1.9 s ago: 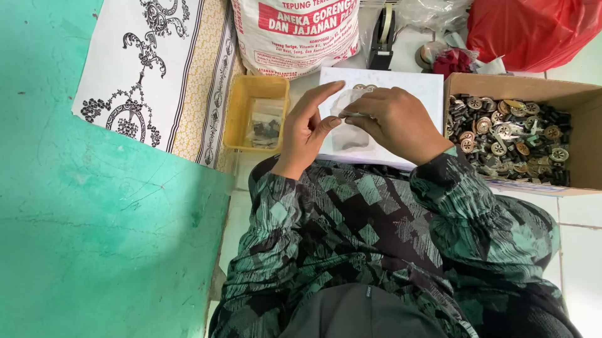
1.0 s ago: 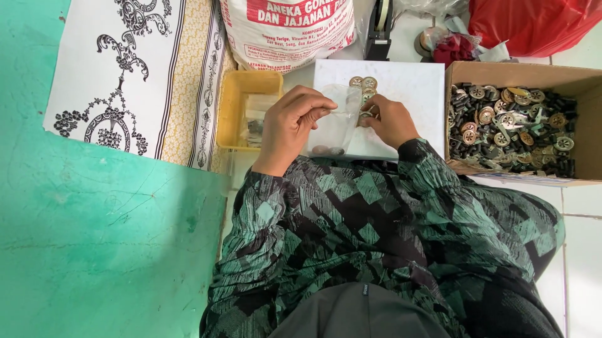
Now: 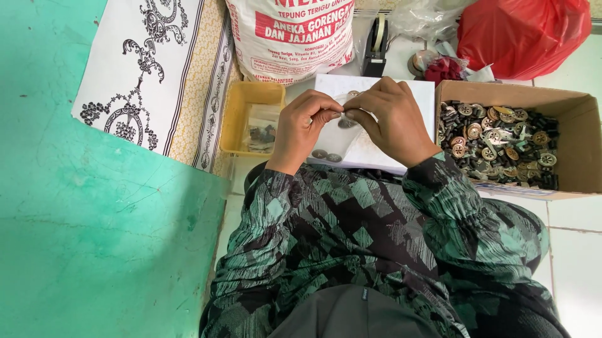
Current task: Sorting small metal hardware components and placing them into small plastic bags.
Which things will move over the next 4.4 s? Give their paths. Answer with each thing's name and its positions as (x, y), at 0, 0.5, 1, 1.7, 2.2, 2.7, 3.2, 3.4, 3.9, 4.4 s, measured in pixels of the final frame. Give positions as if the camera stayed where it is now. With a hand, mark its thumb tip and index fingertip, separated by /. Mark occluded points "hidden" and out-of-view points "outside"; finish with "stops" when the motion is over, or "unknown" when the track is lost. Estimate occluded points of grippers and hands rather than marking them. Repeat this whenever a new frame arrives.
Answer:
clear plastic bag: (335, 136) (363, 108) (357, 119) (382, 126) (346, 130) (332, 118) (330, 109) (332, 109) (342, 115) (353, 127)
pair of round metal buttons: hidden hidden hidden (358, 119) (358, 119) (358, 119) (357, 122) (355, 121) (358, 119) (369, 91)
left hand: (338, 111)/(340, 108) (300, 112)/(288, 91) (317, 135)/(319, 131) (324, 126)/(323, 112) (344, 113)/(346, 87) (334, 96)/(339, 96) (333, 95)/(341, 96) (334, 98)/(343, 100) (346, 102)/(354, 103) (362, 117)/(370, 114)
right hand: (348, 113)/(347, 109) (374, 79)/(389, 78) (357, 90)/(364, 89) (441, 111)/(438, 109) (343, 112)/(343, 112) (367, 112)/(366, 101) (361, 130)/(361, 114) (357, 128)/(354, 113) (356, 130)/(357, 118) (364, 92)/(363, 76)

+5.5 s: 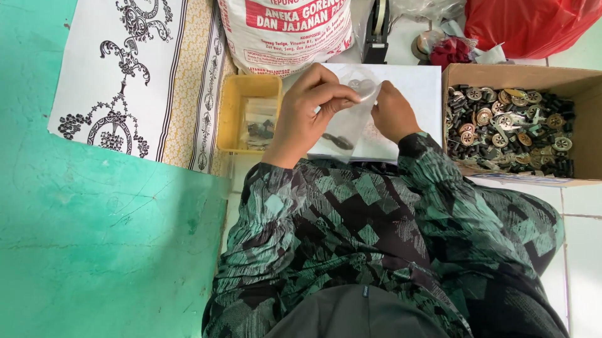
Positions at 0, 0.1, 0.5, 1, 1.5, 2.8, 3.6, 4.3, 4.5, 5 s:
clear plastic bag: (350, 116) (347, 113) (351, 106) (356, 114) (359, 119) (355, 139) (399, 122) (385, 131) stops
pair of round metal buttons: hidden hidden hidden hidden (375, 117) (360, 114) hidden hidden hidden hidden
left hand: (352, 89)/(362, 95) (352, 94)/(356, 99) (352, 87)/(362, 92) (356, 94)/(361, 98) (362, 101)/(370, 107) (361, 115)/(362, 116) (337, 132)/(346, 120) (335, 130)/(321, 110) (339, 133)/(335, 125) (342, 140)/(341, 120)
right hand: (376, 103)/(373, 94) (369, 112)/(366, 104) (369, 111)/(368, 98) (369, 114)/(369, 103) (372, 124)/(378, 110) (357, 100)/(362, 100) (455, 120)/(463, 110) (427, 135)/(421, 133) stops

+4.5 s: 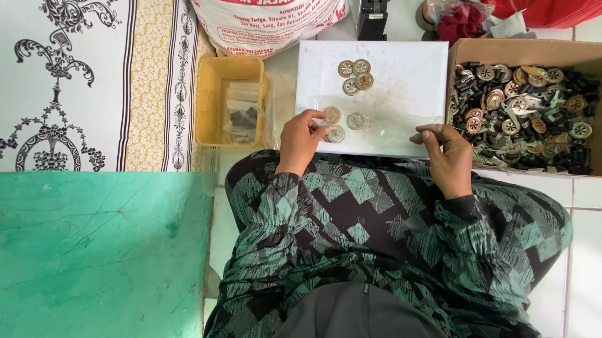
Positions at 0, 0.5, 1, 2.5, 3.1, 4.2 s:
clear plastic bag: (380, 127) (382, 128) (383, 132) (380, 122) (385, 87) (330, 127)
left hand: (327, 127)/(323, 117) (331, 135)/(329, 112) (345, 151)/(342, 131) (328, 116)/(323, 115) (332, 118)/(319, 95) (326, 102)/(328, 91)
right hand: (425, 129)/(417, 129) (427, 130)/(419, 130) (424, 131)/(418, 132) (422, 118)/(418, 113) (440, 63)/(434, 61) (334, 90)/(340, 72)

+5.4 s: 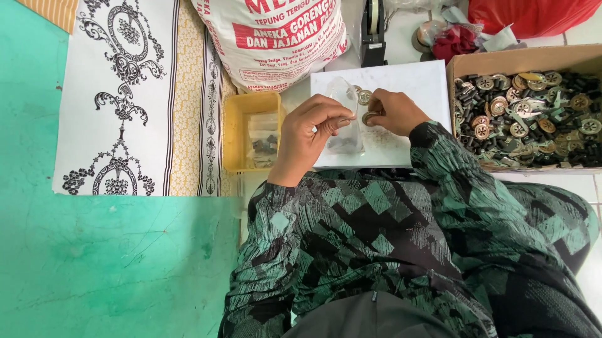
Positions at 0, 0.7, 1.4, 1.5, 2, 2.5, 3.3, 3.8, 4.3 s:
clear plastic bag: (344, 127) (344, 144) (337, 130) (336, 129) (333, 118) (355, 112) (340, 146) (341, 143) (382, 131)
pair of round metal buttons: (370, 118) (345, 110) hidden hidden hidden hidden hidden hidden hidden
left hand: (344, 112)/(354, 116) (346, 132)/(349, 127) (335, 119)/(338, 116) (330, 111)/(338, 114) (330, 111)/(336, 110) (357, 121)/(366, 122) (347, 132)/(347, 129) (295, 140)/(295, 131) (328, 132)/(328, 124)
right hand: (369, 123)/(372, 109) (354, 104)/(346, 97) (371, 84)/(366, 75) (372, 95)/(370, 83) (360, 102)/(359, 85) (358, 105)/(358, 95) (352, 106)/(347, 106) (335, 122)/(343, 114) (443, 120)/(436, 111)

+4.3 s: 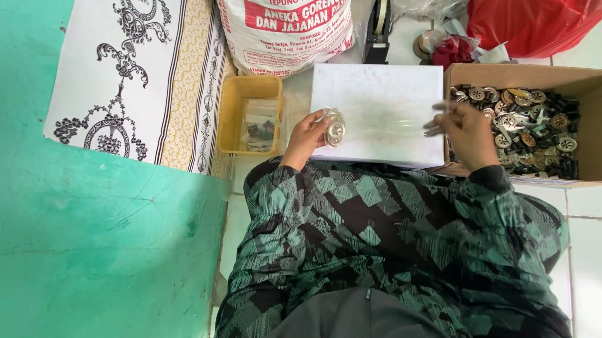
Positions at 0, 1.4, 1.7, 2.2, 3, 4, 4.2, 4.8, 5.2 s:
clear plastic bag: (381, 124) (385, 121) (384, 124) (380, 113) (360, 110) (371, 98) (378, 97) (393, 109) (387, 99)
left hand: (328, 120)/(328, 113) (332, 113)/(332, 110) (331, 111)/(326, 105) (337, 112)/(330, 96) (361, 122)/(363, 120) (371, 100)/(351, 83) (364, 111)/(352, 85) (384, 131)/(377, 130) (368, 131)/(364, 112)
right hand: (441, 117)/(435, 108) (440, 116)/(428, 117) (448, 116)/(435, 114) (418, 100)/(405, 91) (369, 83)/(373, 66) (403, 142)/(412, 125) (375, 154)/(367, 134) (397, 125)/(400, 123) (398, 121)/(405, 106)

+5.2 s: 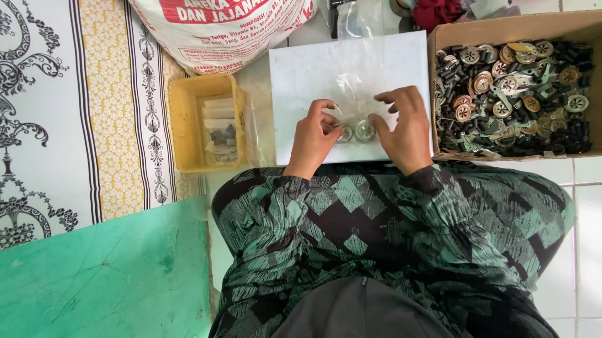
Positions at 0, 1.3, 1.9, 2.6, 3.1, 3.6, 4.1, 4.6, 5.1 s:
clear plastic bag: (357, 89) (368, 96) (375, 96) (379, 93) (375, 88) (376, 92) (375, 92) (376, 88) (376, 95)
left hand: (342, 130)/(333, 107) (347, 126)/(344, 96) (372, 145)/(370, 123) (376, 134)/(376, 111) (386, 143)/(390, 119) (389, 149)/(395, 111) (390, 152)/(394, 109) (390, 151)/(394, 110) (391, 156)/(395, 112)
right hand: (374, 116)/(379, 98) (390, 116)/(393, 116) (382, 138)/(383, 135) (371, 134)/(367, 102) (360, 111)/(342, 80) (363, 33)/outside (358, 30)/(369, 25) (357, 23)/(365, 32) (366, 44)/(357, 27)

